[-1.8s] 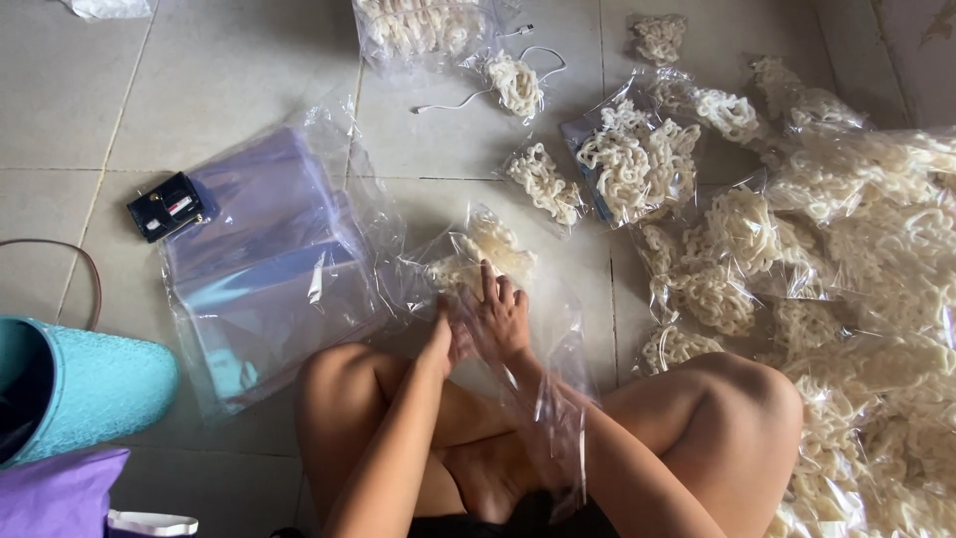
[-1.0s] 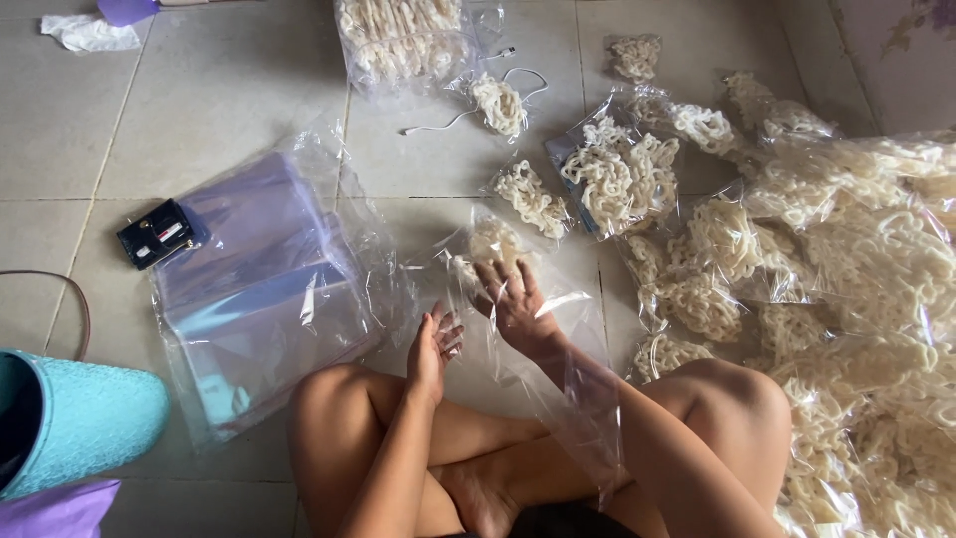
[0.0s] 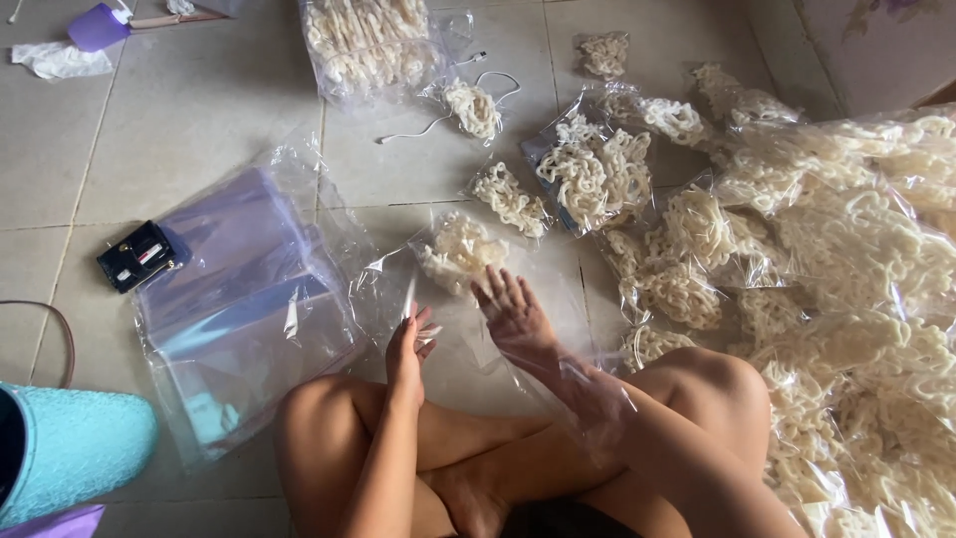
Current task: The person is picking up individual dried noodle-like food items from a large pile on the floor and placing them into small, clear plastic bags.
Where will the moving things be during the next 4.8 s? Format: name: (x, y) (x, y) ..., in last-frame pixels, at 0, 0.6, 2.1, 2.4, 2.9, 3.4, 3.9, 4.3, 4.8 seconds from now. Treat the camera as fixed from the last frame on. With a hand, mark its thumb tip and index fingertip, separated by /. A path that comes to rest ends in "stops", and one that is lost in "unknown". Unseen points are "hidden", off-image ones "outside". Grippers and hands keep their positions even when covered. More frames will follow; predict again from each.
large clear plastic bag: (505, 314) (500, 315) (522, 359) (473, 321) (461, 312) (453, 317) (470, 336) stops
bunch of noodle cracker packets: (465, 251) (464, 252) (477, 280) (477, 280) (477, 280) (428, 262) (439, 260) stops
left hand: (410, 317)/(414, 305) (405, 314)/(411, 310) (404, 327)/(409, 300) (421, 324)/(423, 318) (428, 312)/(434, 311) (393, 314)/(411, 307) (381, 313)/(405, 301) (362, 342)/(382, 325) (365, 345)/(383, 329)
right hand: (488, 319)/(471, 281) (495, 295)/(472, 283) (540, 458)/(537, 421) (500, 406)/(494, 358) (468, 344)/(463, 330) (467, 340)/(459, 299) (565, 463)/(548, 435) (815, 370)/(849, 350) (851, 375)/(890, 396)

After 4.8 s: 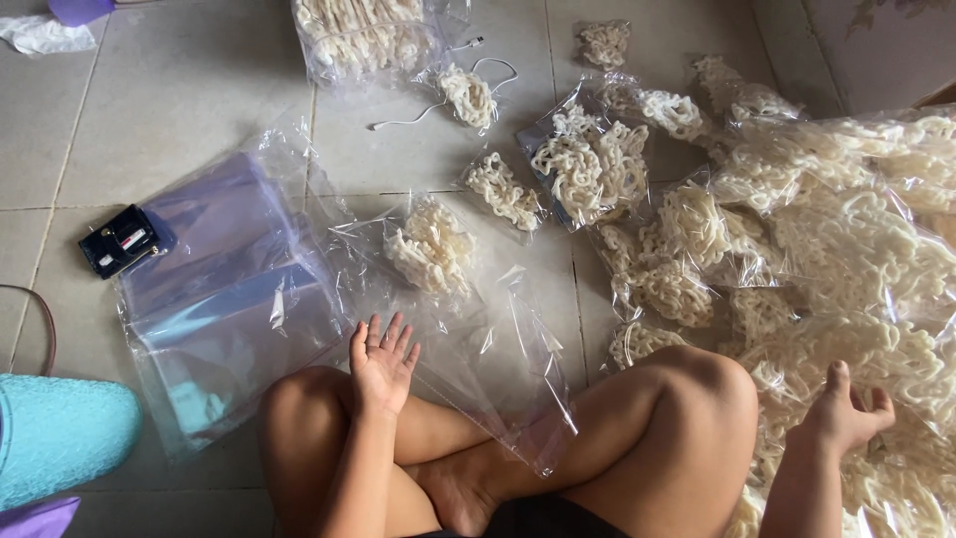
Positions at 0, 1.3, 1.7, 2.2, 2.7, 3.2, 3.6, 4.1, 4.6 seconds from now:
large clear plastic bag: (460, 326) (460, 326) (460, 326) (460, 326) (460, 326) (460, 326) (460, 326) (460, 326) (421, 330)
small packet of noodle crackers: hidden hidden hidden (664, 328) (491, 402) (521, 405) (594, 484) (785, 358) (583, 486)

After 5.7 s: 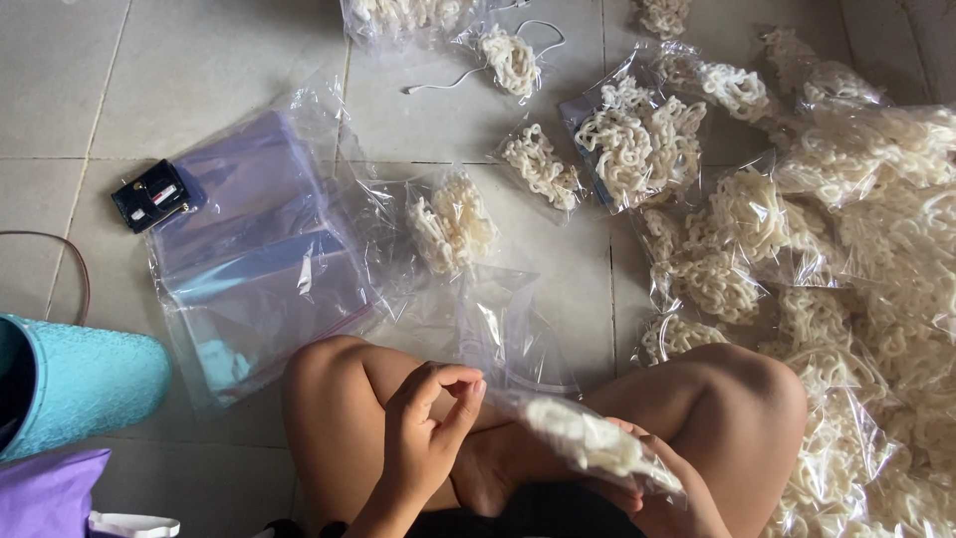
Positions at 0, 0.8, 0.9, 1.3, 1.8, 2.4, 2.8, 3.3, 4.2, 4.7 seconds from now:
large clear plastic bag: (478, 299) (484, 304) (481, 305) (479, 308) (500, 320) (523, 318) (518, 319) (528, 310) (543, 317) (546, 318)
small packet of noodle crackers: (595, 442) (479, 323) (472, 313) (436, 258) (464, 248) (483, 250) (476, 256) (487, 243) (480, 253) (480, 253)
left hand: (482, 390)/(480, 379) (532, 436)/(520, 439) (542, 444)/(534, 442) (538, 441)/(533, 440) (416, 284)/(398, 292) (452, 283)/(460, 286) (448, 270)/(442, 271) (438, 274)/(449, 266) (453, 275)/(458, 267) (440, 263)/(453, 254)
right hand: (639, 437)/(598, 429) (520, 389)/(533, 398) (511, 384)/(499, 358) (442, 316)/(434, 289) (472, 299)/(463, 275) (481, 304)/(468, 284) (475, 306)/(473, 276) (491, 313)/(490, 262) (684, 485)/(661, 451) (605, 448)/(591, 395)

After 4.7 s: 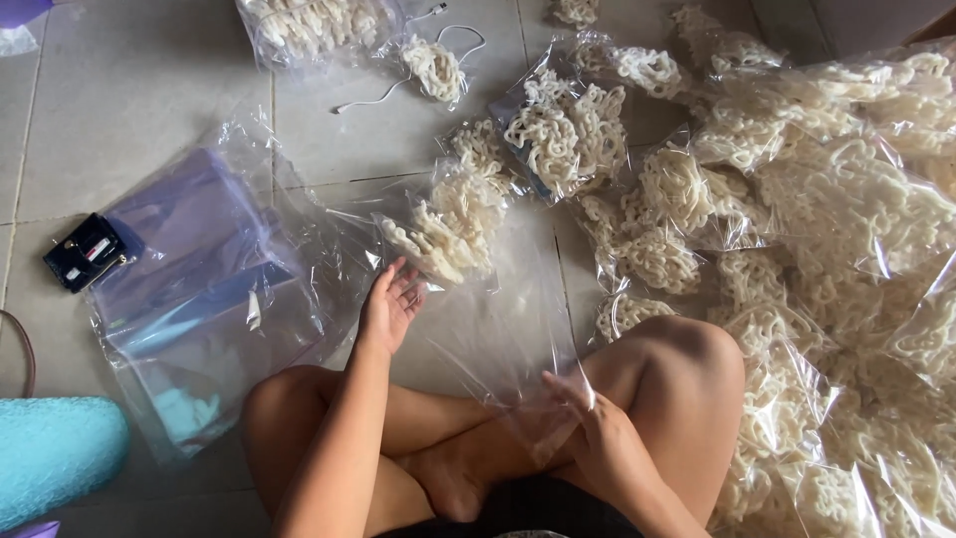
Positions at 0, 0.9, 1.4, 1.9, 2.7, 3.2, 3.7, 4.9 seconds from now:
large clear plastic bag: (485, 314) (463, 288) (458, 271) (462, 275) stops
bunch of noodle cracker packets: (460, 217) (460, 217) (434, 204) (443, 210) (450, 215) stops
left hand: (390, 271)/(403, 260) (390, 280)/(396, 270) (395, 284)/(398, 284) (405, 301)/(412, 291) (406, 306)/(407, 282) stops
right hand: (567, 430)/(548, 381) (448, 319)/(434, 276) (440, 286)/(448, 262) (447, 296)/(452, 266) stops

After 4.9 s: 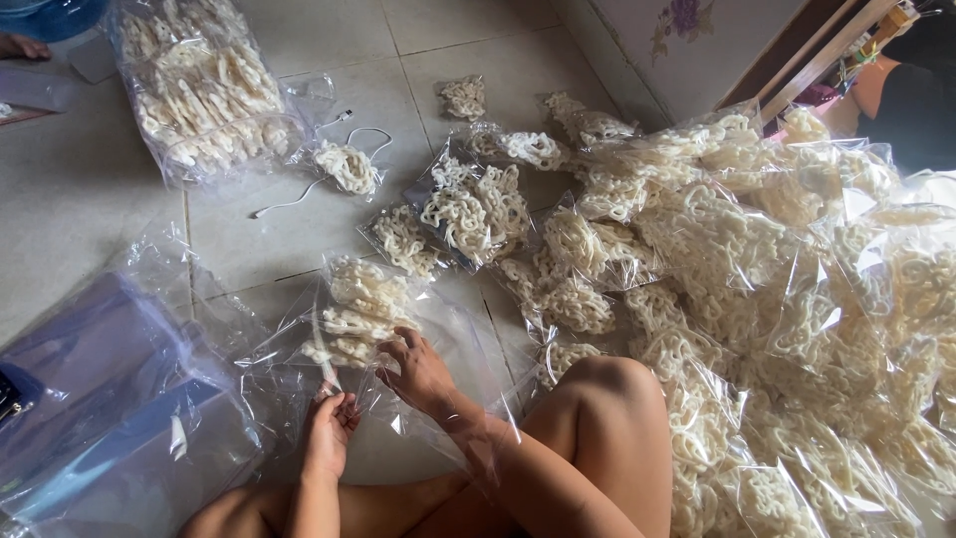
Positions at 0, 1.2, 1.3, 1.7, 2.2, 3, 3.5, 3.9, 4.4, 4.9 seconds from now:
small packet of noodle crackers: (347, 350) (346, 351) (346, 351) (346, 351) (347, 352) (347, 351) (372, 353) (346, 357) stops
left hand: (339, 399)/(336, 373) (339, 399)/(335, 373) (339, 399)/(334, 373) (338, 399)/(336, 375) (339, 400)/(337, 377) (338, 400)/(339, 384) (356, 334)/(322, 295) (380, 180)/(303, 37) (336, 420)/(319, 393) (362, 446)/(358, 445)

